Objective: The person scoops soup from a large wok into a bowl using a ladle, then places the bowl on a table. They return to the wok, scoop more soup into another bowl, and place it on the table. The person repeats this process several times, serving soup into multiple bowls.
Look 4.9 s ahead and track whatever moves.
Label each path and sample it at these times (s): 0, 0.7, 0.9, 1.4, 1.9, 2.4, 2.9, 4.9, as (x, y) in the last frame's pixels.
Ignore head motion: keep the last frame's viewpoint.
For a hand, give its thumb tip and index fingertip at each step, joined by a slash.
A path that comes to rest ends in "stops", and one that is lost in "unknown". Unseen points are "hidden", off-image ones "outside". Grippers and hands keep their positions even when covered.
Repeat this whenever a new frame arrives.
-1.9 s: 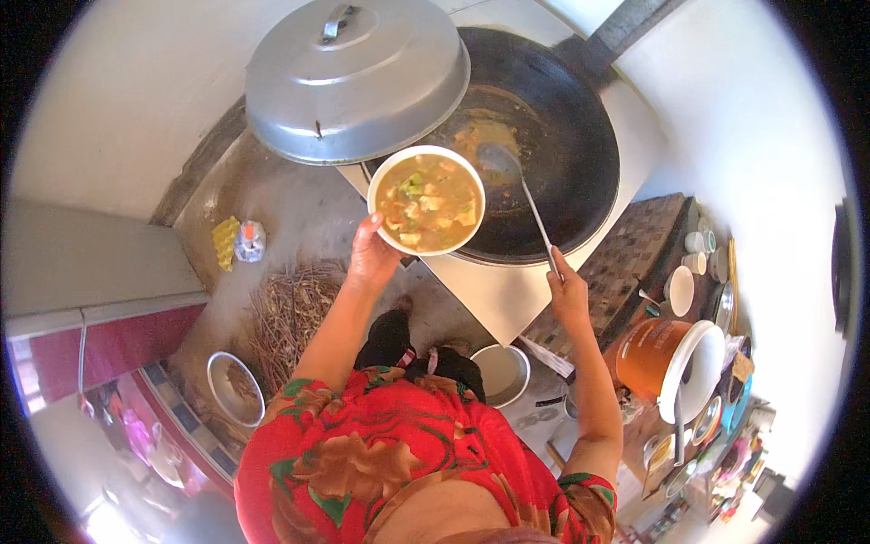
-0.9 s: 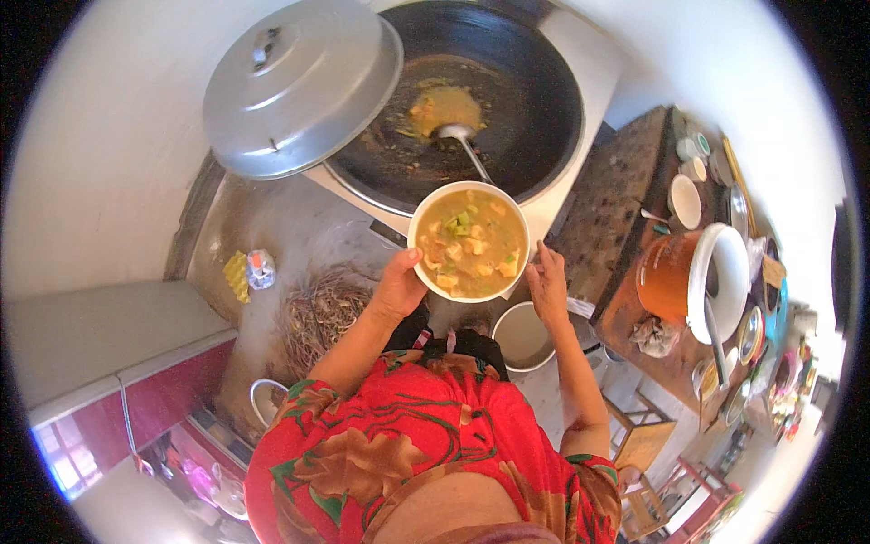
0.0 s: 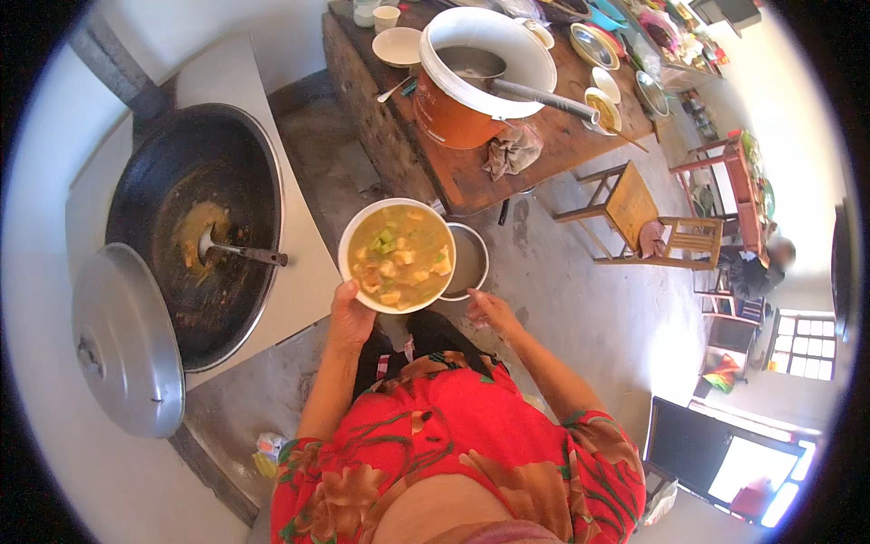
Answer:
white bowl full of tofu soup: (397, 256) (508, 241) (531, 229) (566, 187) (567, 150) (563, 115) (552, 101) (552, 95)
left hand: (353, 282)/(370, 257) (464, 254)/(474, 243) (490, 242)/(495, 229) (531, 193)/(538, 193) (540, 159)/(541, 157) (541, 122)/(540, 122) (535, 109)/(533, 108) (499, 207)/(501, 178)
right hand: (478, 295)/(470, 294) (534, 320)/(520, 320) (551, 294)/(538, 290) (585, 265)/(570, 260) (592, 173)/(579, 161) (583, 139)/(575, 121) (573, 126)/(563, 105) (565, 284)/(562, 283)

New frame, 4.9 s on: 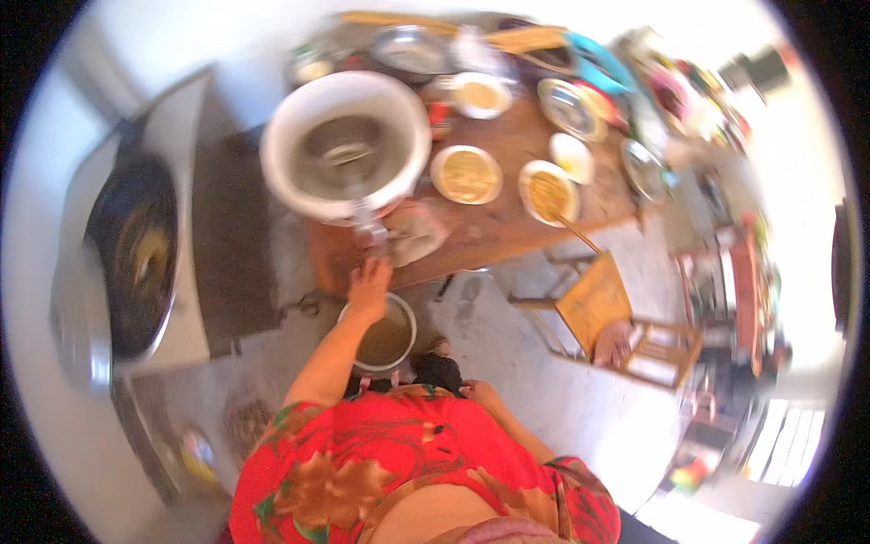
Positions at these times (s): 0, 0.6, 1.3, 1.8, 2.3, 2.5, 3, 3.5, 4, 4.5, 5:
wooden chair: (606, 316) (606, 316) (606, 316) (606, 316) (606, 316) (606, 316) (606, 316) (606, 316) (606, 316) (618, 310) (619, 303)
left hand: (382, 298)/(388, 267) (361, 298)/(364, 252) (361, 319)/(360, 269) (361, 322)/(363, 272) (364, 312)/(365, 268) (370, 309)/(371, 262) (386, 318)/(367, 290) (484, 392)/(476, 374) (625, 335)/(620, 320) (656, 339)/(656, 318) (657, 342)/(658, 320)
right hand: (459, 388)/(461, 384) (444, 384)/(453, 383) (466, 388)/(471, 393) (506, 342)/(503, 342) (509, 423)/(507, 431) (507, 436)/(504, 448) (528, 435)/(519, 447) (537, 438)/(536, 447) (559, 459)/(554, 463) (593, 445)/(588, 448) (615, 440)/(610, 443)

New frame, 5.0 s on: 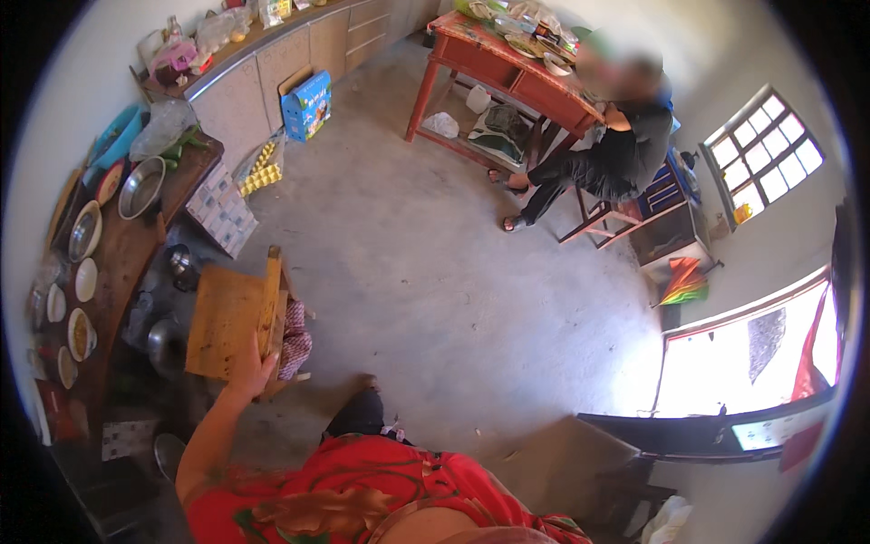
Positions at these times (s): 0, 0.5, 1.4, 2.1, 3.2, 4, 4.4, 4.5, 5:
wooden chair: (245, 324) (245, 346) stops
white flared bowl: (557, 64) (557, 64) (557, 64) (557, 64) (557, 64) (502, 7) (496, 12) (494, 32) (517, 144)
left hand: (272, 357)/(251, 326) (276, 364)/(257, 342) (347, 208)/(338, 185) (441, 104)/(436, 96) (490, 25)/(485, 31) (484, 25)/(484, 23) (463, 30)/(467, 26) (471, 40)/(476, 38) (518, 100)/(529, 116)
right hand: (445, 455)/(444, 459) (480, 405)/(482, 407) (502, 297)/(504, 302) (524, 223)/(514, 232) (490, 188)/(481, 199) (468, 188)/(456, 198) (461, 195)/(447, 203) (460, 200)/(446, 208) (449, 228)/(431, 237)

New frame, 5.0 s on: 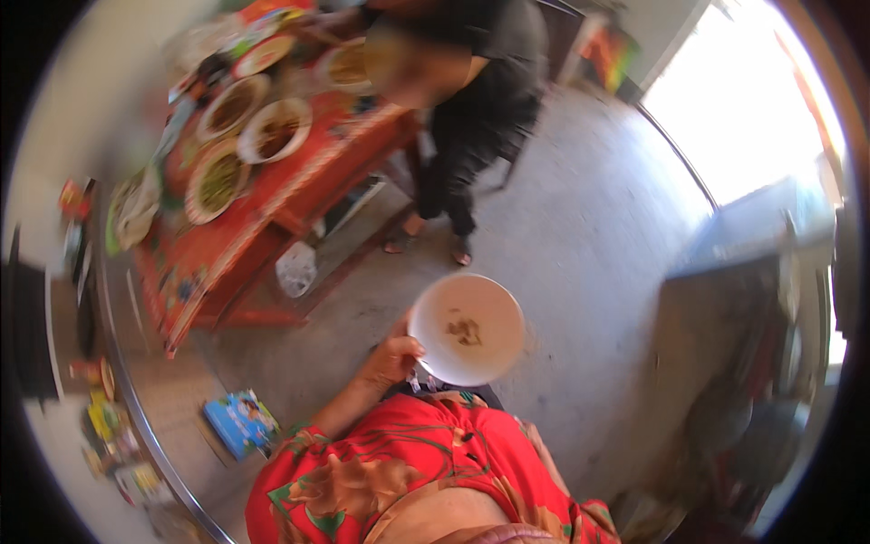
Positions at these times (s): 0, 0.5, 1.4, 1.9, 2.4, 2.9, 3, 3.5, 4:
white flared bowl: (466, 329) (497, 303) (628, 376) (678, 407) (701, 450) (698, 506) (695, 513) (690, 530) outside
left hand: (422, 355)/(438, 311) (449, 323)/(460, 287) (603, 359)/(615, 346) (669, 393)/(671, 387) (702, 430)/(701, 429) (707, 490)/(704, 491) (706, 497)/(703, 497) (699, 517)/(695, 517) outside
right hand: (517, 418)/(514, 430) (509, 430)/(505, 439) (516, 472)/(509, 474) (519, 475)/(515, 469) (545, 489)/(543, 483) (580, 507)/(581, 501) (580, 513)/(580, 508) (581, 516)/(583, 512) outside/(590, 542)

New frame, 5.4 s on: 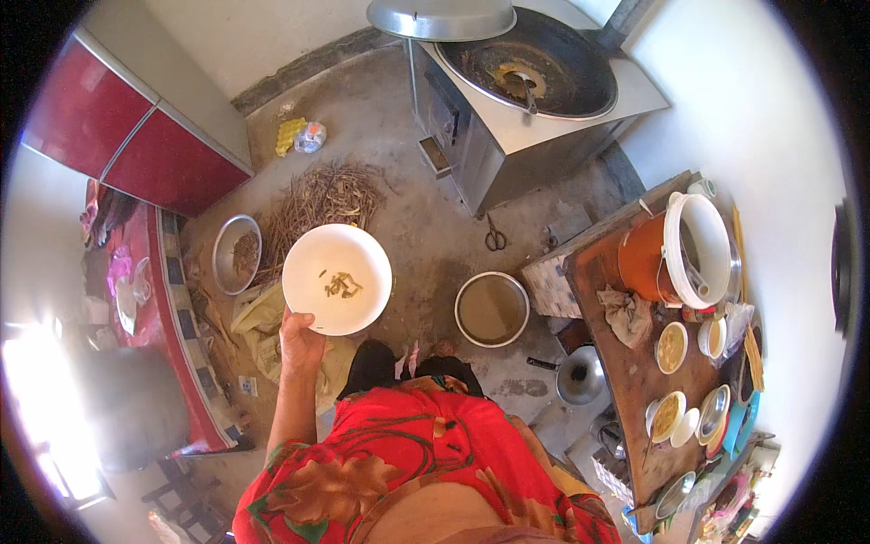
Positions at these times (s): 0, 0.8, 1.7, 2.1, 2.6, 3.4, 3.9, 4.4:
long metal ladle: (527, 92) (527, 92) (565, 104) (591, 97) (532, 95) (558, 50) (554, 51) (578, 93)
white flared bowl: (337, 279) (393, 150) (482, 94) (444, 73) (442, 67) (502, 54) (514, 43) (476, 48)
left hand: (310, 320)/(312, 282) (361, 158)/(368, 147) (459, 88)/(456, 89) (420, 68)/(422, 69) (419, 62)/(421, 65) (482, 52)/(483, 56) (493, 41)/(497, 43) (454, 48)/(456, 46)
right hand: (502, 415)/(494, 421) (508, 346)/(510, 356) (571, 136)/(579, 127) (579, 121)/(589, 118) (542, 113)/(542, 113) (585, 93)/(586, 95) (561, 110)/(574, 105) (577, 126)/(587, 120)

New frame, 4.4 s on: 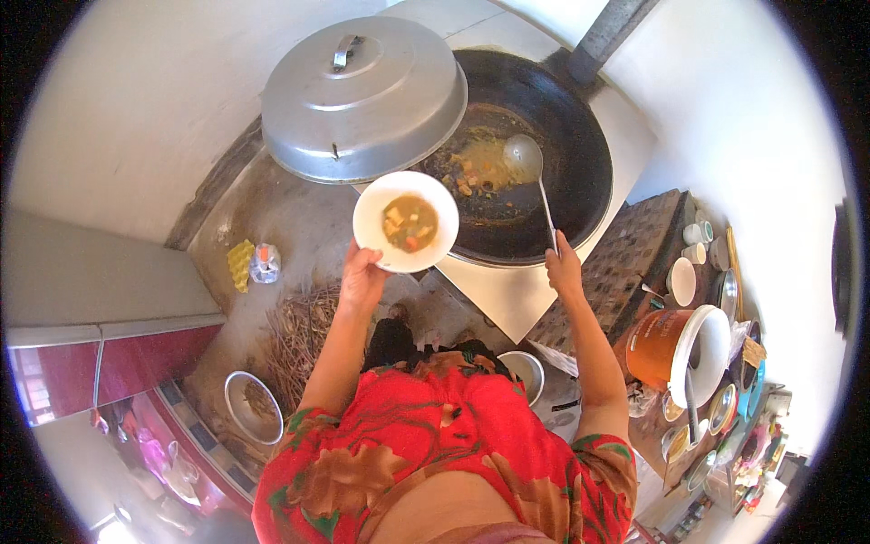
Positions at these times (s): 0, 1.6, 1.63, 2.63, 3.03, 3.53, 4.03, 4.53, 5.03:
long metal ladle: (541, 190) (521, 195) (522, 194) (543, 179) (485, 182) (493, 220) (516, 216) (488, 220) (484, 209)
white flared bowl: (405, 222) (437, 224) (439, 220) (394, 245) (371, 257) (382, 260) (423, 241) (426, 220) (378, 260)
left hand: (379, 252)/(375, 219) (409, 245)/(412, 227) (413, 240)/(416, 223) (366, 275)/(362, 244) (345, 287)/(343, 258) (355, 289)/(352, 262) (397, 265)/(398, 243) (398, 245)/(398, 221) (351, 291)/(349, 260)
right hand: (551, 251)/(559, 231) (568, 296)/(567, 264) (569, 300)/(570, 266) (543, 224)/(553, 207) (509, 231)/(510, 211) (534, 264)/(528, 245) (567, 300)/(564, 269) (542, 331)/(549, 296) (506, 268)/(509, 246)

